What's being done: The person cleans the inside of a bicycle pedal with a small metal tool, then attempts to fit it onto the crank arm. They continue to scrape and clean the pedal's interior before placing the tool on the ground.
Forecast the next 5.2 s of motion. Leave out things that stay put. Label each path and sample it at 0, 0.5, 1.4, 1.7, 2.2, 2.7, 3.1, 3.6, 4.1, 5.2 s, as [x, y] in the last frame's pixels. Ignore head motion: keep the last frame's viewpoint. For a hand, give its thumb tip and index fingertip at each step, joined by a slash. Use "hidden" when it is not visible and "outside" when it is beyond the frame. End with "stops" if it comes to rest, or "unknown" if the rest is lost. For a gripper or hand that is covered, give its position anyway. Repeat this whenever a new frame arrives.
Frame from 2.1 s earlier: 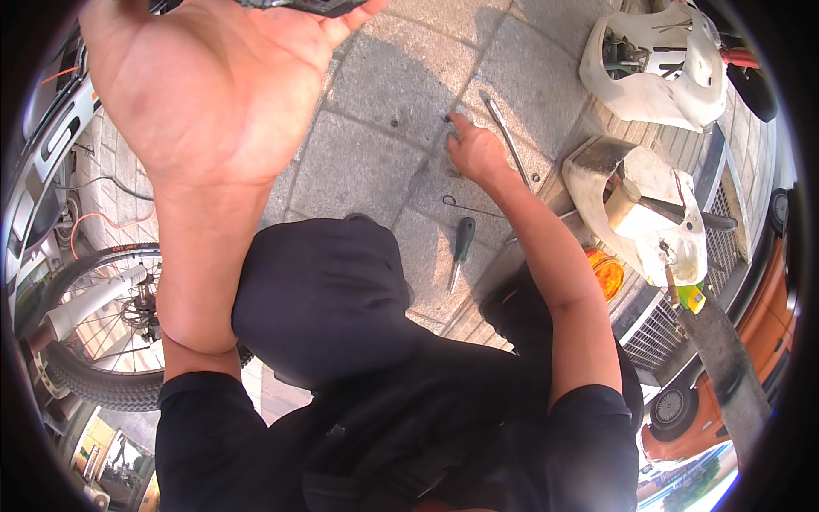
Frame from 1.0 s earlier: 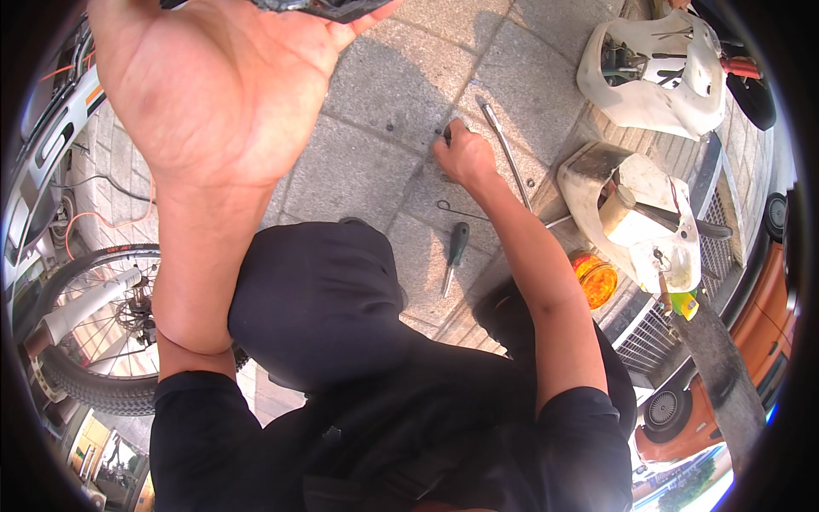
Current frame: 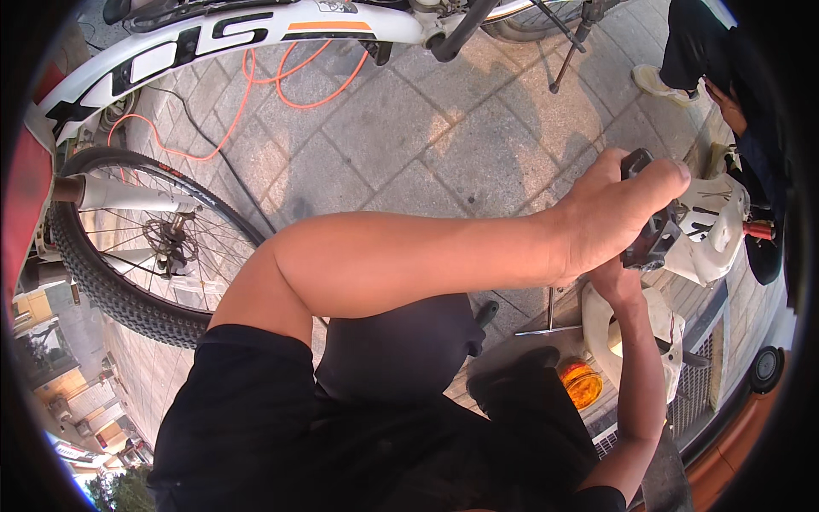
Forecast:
black bicycle pedal: [650, 215] [676, 196] [638, 183] [649, 181] [662, 213] [640, 157] [610, 110] [604, 100] [602, 95] [571, 46]
left hand: [678, 170]/[660, 205] [709, 175]/[665, 162] [622, 84]/[644, 159] [620, 91]/[644, 154] [647, 189]/[643, 160] [615, 127]/[612, 121] [578, 98]/[588, 102] [567, 93]/[575, 95] [565, 88]/[570, 92] [527, 41]/outside
right hand: [588, 243]/[593, 222] [675, 281]/[708, 231] [633, 237]/[662, 205] [655, 242]/[680, 212] [686, 235]/[684, 204] [656, 184]/[649, 161] [639, 121]/[626, 122] [629, 107]/[619, 111] [627, 96]/[617, 102] [594, 44]/[588, 61]

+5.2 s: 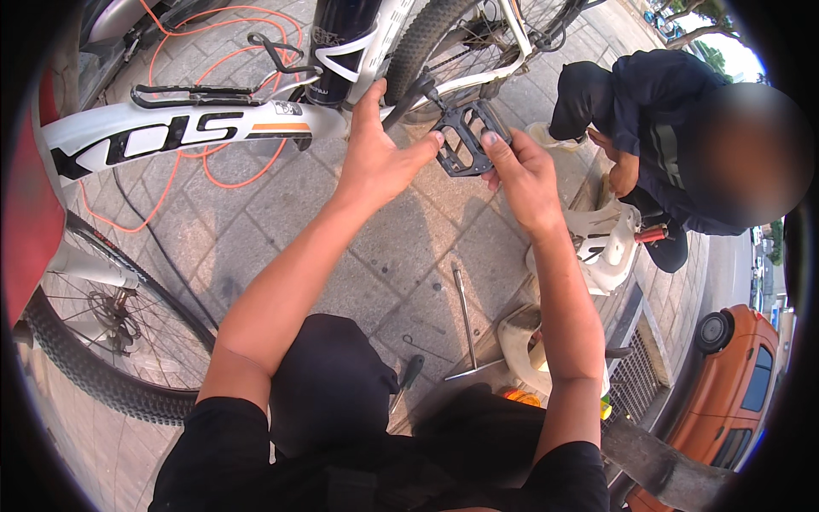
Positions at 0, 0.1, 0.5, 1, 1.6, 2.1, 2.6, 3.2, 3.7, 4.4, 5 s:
black bicycle pedal: [470, 138] [469, 134] [466, 131] [469, 133] [463, 124] [461, 121] stops
left hand: [435, 138]/[382, 86] [438, 136]/[386, 81] [445, 132]/[406, 80] [445, 130]/[407, 82] [441, 124]/[408, 84] [437, 121]/[410, 86] [420, 112]/[415, 89] [418, 125]/[409, 86] [410, 127]/[411, 86] [402, 136]/[407, 92] [403, 137]/[407, 91]
right hand: [487, 136]/[483, 147] [486, 131]/[481, 141] [479, 132]/[480, 137] [482, 154]/[480, 164] [475, 147]/[476, 156] [471, 144]/[474, 154] [496, 130]/[468, 153] [467, 172]/[496, 137] [487, 131]/[477, 156] [475, 164]/[491, 148] [495, 125]/[474, 151]

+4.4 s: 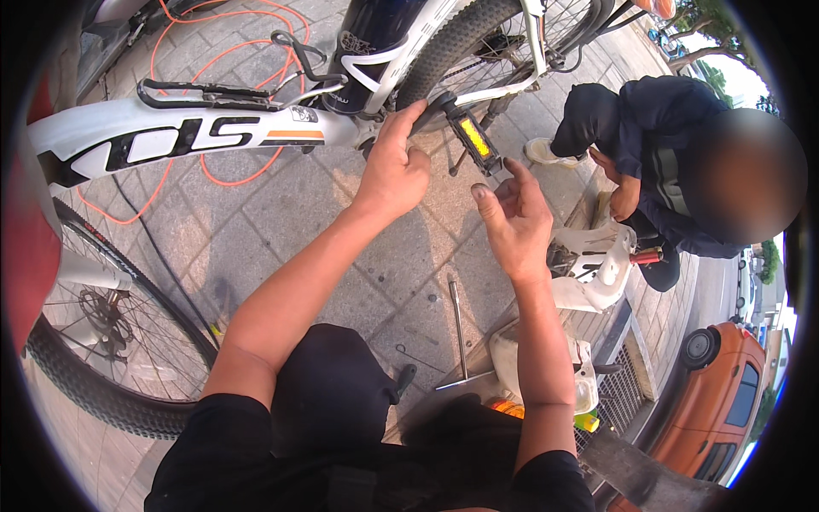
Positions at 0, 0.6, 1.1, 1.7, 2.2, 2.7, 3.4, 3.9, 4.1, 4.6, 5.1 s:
black bicycle pedal: [475, 140] [469, 142] [476, 140] [469, 140] [470, 143] [473, 143] [472, 144] [477, 149] [476, 150] [483, 161] [493, 180]
left hand: [414, 149]/[422, 104] [415, 151]/[422, 104] [416, 152]/[420, 107] [414, 151]/[417, 105] [419, 146]/[418, 106] [421, 130]/[421, 105] stops
right hand: [486, 184]/[502, 168] [508, 145]/[485, 171] [500, 173]/[506, 167] [494, 157]/[483, 164] [508, 154]/[484, 161] [509, 154]/[484, 168] [506, 156]/[485, 167] [509, 162]/[489, 171] [510, 163]/[490, 173] [516, 173]/[496, 181] [526, 194]/[505, 201]

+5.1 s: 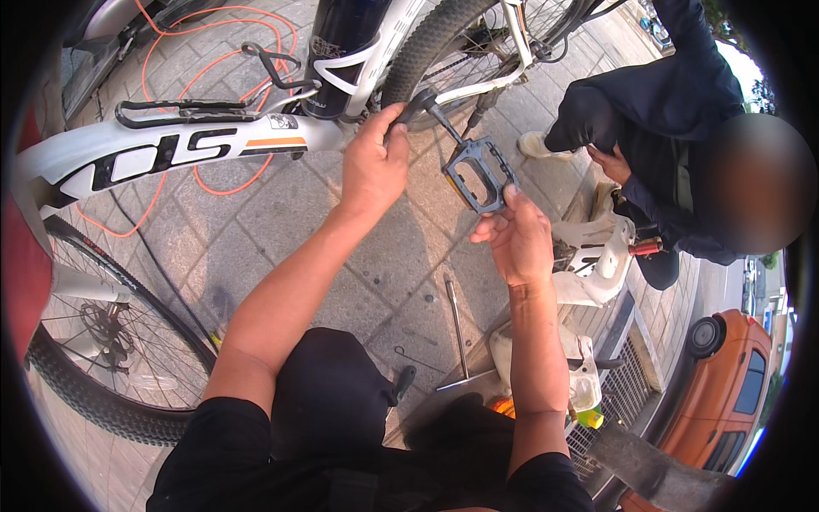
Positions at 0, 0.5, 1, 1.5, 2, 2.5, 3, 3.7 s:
black bicycle pedal: [480, 177] [492, 193] [505, 209] [517, 218] [560, 242] [553, 221] [523, 205] [453, 235]
left hand: [402, 128]/[402, 111] [400, 130]/[397, 109] [393, 147]/[397, 120] [489, 251]/[496, 211] [532, 273]/[558, 236] [555, 257]/[562, 218] [540, 230]/[526, 194] [491, 223]/[476, 200]
right hand: [515, 189]/[494, 197] [526, 207]/[506, 215] [536, 227]/[517, 232] [537, 240]/[516, 224] [570, 245]/[556, 200] [555, 228]/[541, 199] [529, 232]/[510, 206] [439, 334]/[441, 332]

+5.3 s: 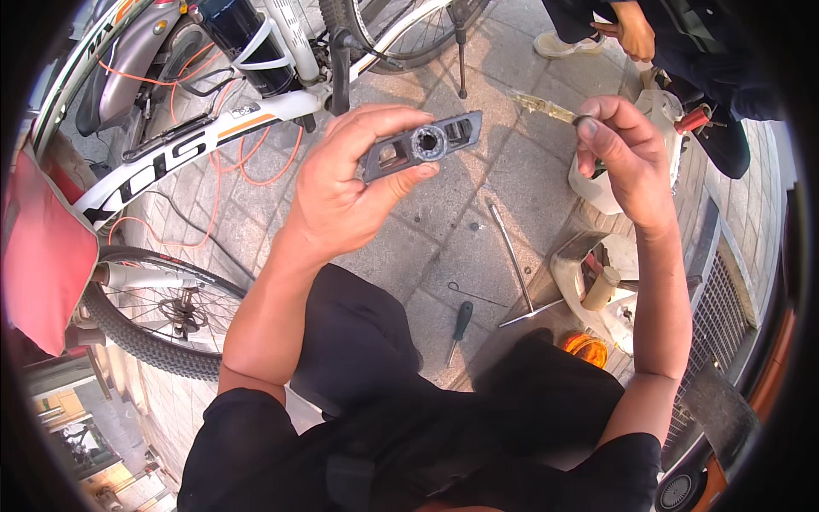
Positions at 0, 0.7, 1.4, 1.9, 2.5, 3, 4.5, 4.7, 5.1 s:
black bicycle pedal: [422, 145] [438, 168] [434, 177] [437, 182] [438, 181] [438, 183] [433, 186] [431, 182] [387, 135]
thin flat metal scraper tool: [550, 109] [508, 137] [498, 137] [497, 146] [497, 155] [503, 152] [486, 163] [491, 152] [475, 163]
left hand: [427, 176]/[420, 122] [441, 198]/[439, 153] [440, 204]/[439, 159] [442, 210]/[443, 167] [441, 210]/[437, 167] [438, 212]/[435, 168] [438, 217]/[436, 170] [437, 213]/[434, 164] [411, 155]/[378, 109]
right hand: [590, 125]/[580, 118] [572, 124]/[561, 125] [558, 120]/[553, 121] [555, 127]/[550, 126] [558, 140]/[551, 140] [562, 140]/[558, 141] [556, 164]/[551, 159] [562, 155]/[560, 147] [531, 228]/[544, 203]

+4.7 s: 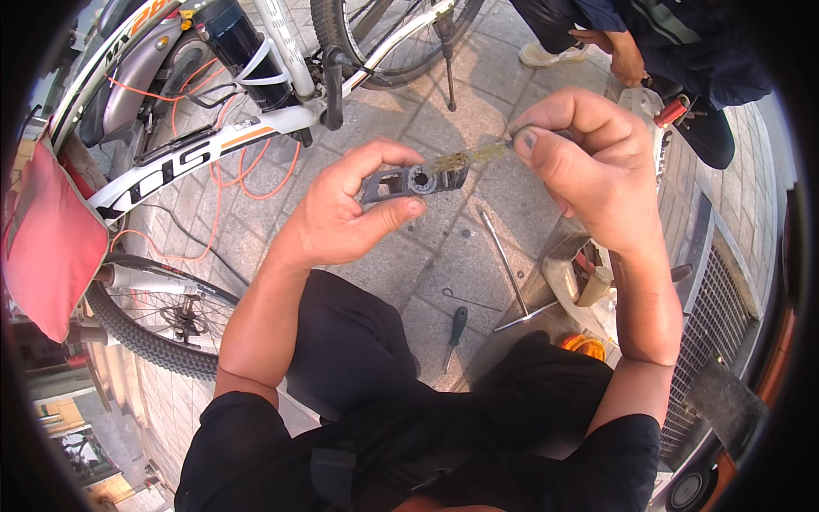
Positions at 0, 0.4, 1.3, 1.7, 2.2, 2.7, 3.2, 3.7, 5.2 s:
black bicycle pedal: [413, 182] [371, 140] [355, 135] [357, 136] [362, 136] [356, 135] [348, 132] [357, 127] [385, 142]
thin flat metal scraper tool: [472, 155] [439, 161] [398, 185] [402, 175] [401, 177] [404, 172] [401, 175] [431, 145] [445, 135]
left hand: [419, 210]/[416, 165] [393, 157]/[363, 117] [385, 144]/[343, 110] [387, 145]/[344, 111] [389, 146]/[350, 112] [386, 146]/[345, 110] [383, 145]/[342, 108] [387, 146]/[355, 109] [404, 157]/[378, 118]
right hand: [524, 144]/[522, 137] [497, 209]/[498, 179] [454, 227]/[439, 203] [467, 224]/[451, 193] [463, 225]/[445, 195] [464, 217]/[454, 185] [465, 219]/[455, 189] [487, 185]/[482, 152] [499, 141]/[495, 135]

